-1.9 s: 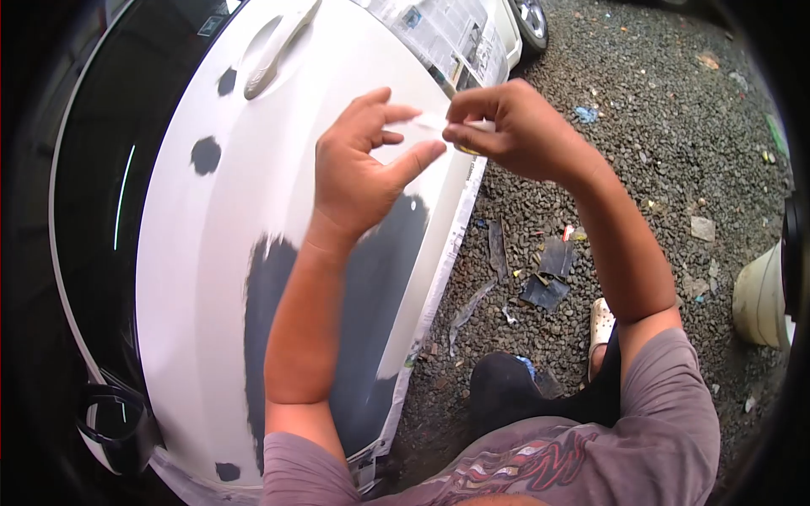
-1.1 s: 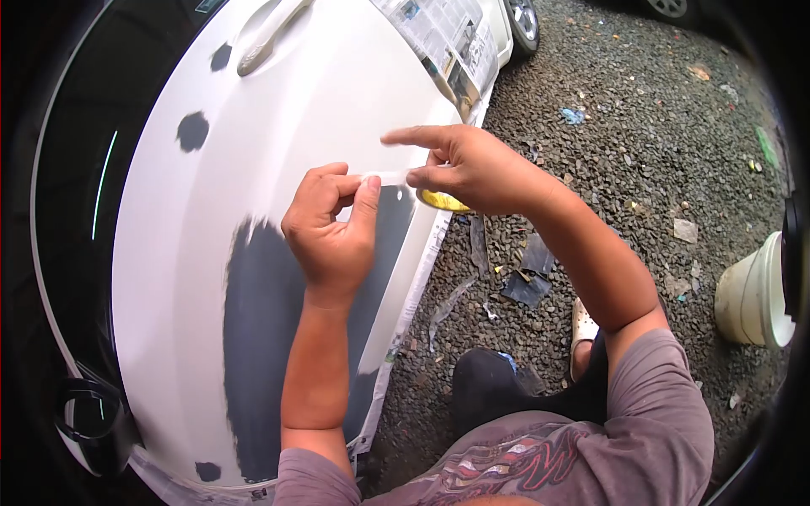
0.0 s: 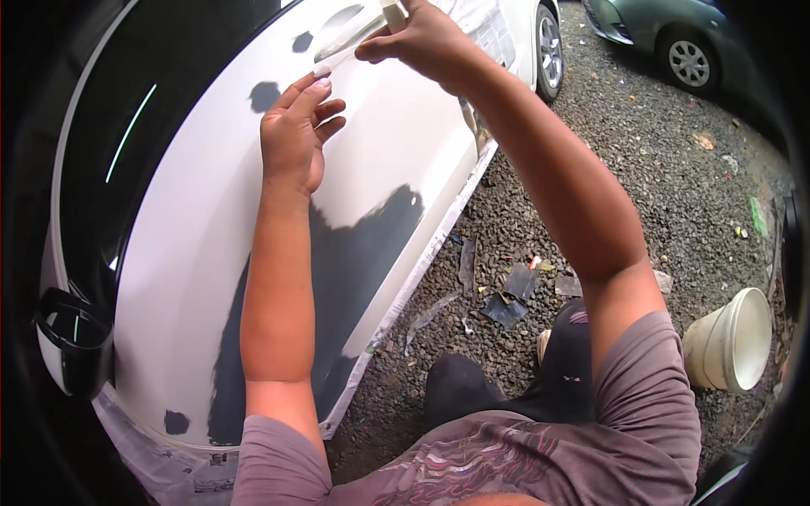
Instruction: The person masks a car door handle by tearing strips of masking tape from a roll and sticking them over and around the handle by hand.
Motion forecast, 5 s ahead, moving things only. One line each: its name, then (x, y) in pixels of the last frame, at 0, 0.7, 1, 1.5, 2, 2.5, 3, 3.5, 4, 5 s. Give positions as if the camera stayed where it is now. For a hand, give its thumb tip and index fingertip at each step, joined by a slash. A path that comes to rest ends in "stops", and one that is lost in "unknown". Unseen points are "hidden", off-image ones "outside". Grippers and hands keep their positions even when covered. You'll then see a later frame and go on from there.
masking tape roll with yellow core: (395, 14) hidden hidden hidden hidden hidden (358, 41) (353, 28) (358, 62) hidden
left hand: (321, 84)/(324, 74) (320, 90)/(299, 72) (289, 67)/(284, 57) (315, 52)/(312, 46) (320, 52)/(312, 47) (318, 53)/(320, 45) (309, 53)/(320, 48) (306, 51)/(312, 44) (302, 53)/(312, 50) (309, 55)/(308, 50)
right hand: (367, 48)/outside (338, 15)/outside (357, 15)/(341, 6) (362, 16)/(370, 12) (357, 12)/(353, 8) (338, 22)/outside (359, 65)/(328, 29) (348, 52)/(316, 20) (346, 89)/(328, 44) (329, 62)/(326, 40)

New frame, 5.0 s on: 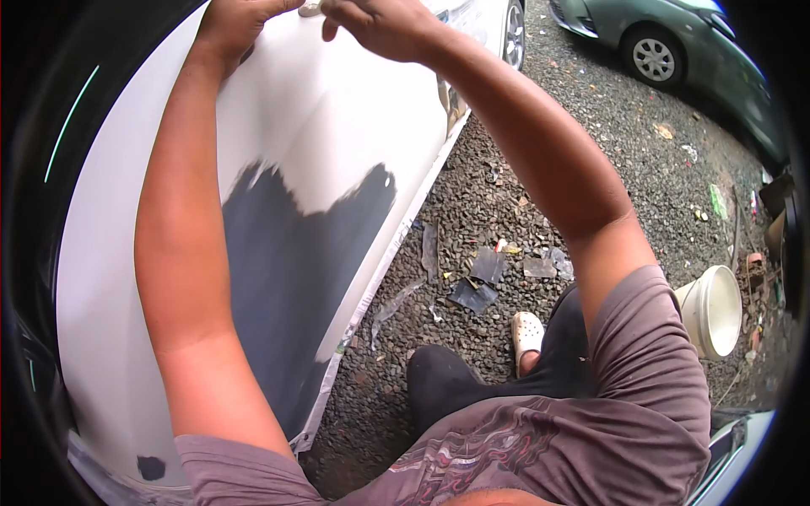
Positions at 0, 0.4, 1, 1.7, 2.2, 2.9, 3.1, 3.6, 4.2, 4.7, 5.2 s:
masking tape roll with yellow core: hidden hidden hidden hidden hidden hidden hidden (527, 134) (517, 134) (509, 135) (499, 138)
left hand: outside (301, 0)/outside (301, 2)/(294, 0) (299, 6)/outside (324, 4)/(300, 4) (340, 0)/outside outside outside outside/(300, 2) outside outside
right hand: (330, 3)/outside outside/(358, 0) outside/(352, 0) outside/(352, 4) outside/(351, 3) (519, 36)/(523, 37) (531, 116)/(534, 122) (525, 131)/(527, 137) (515, 130)/(517, 136) (508, 129)/(510, 136) (498, 134)/(501, 139)

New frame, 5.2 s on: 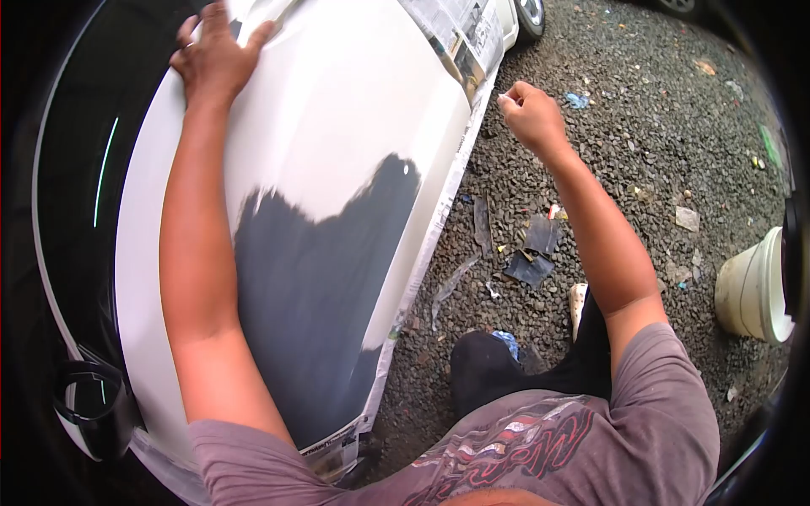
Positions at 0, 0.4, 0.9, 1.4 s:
left hand: (259, 26)/outside (281, 75)/(248, 38) (294, 70)/(251, 44) (267, 33)/(250, 17)

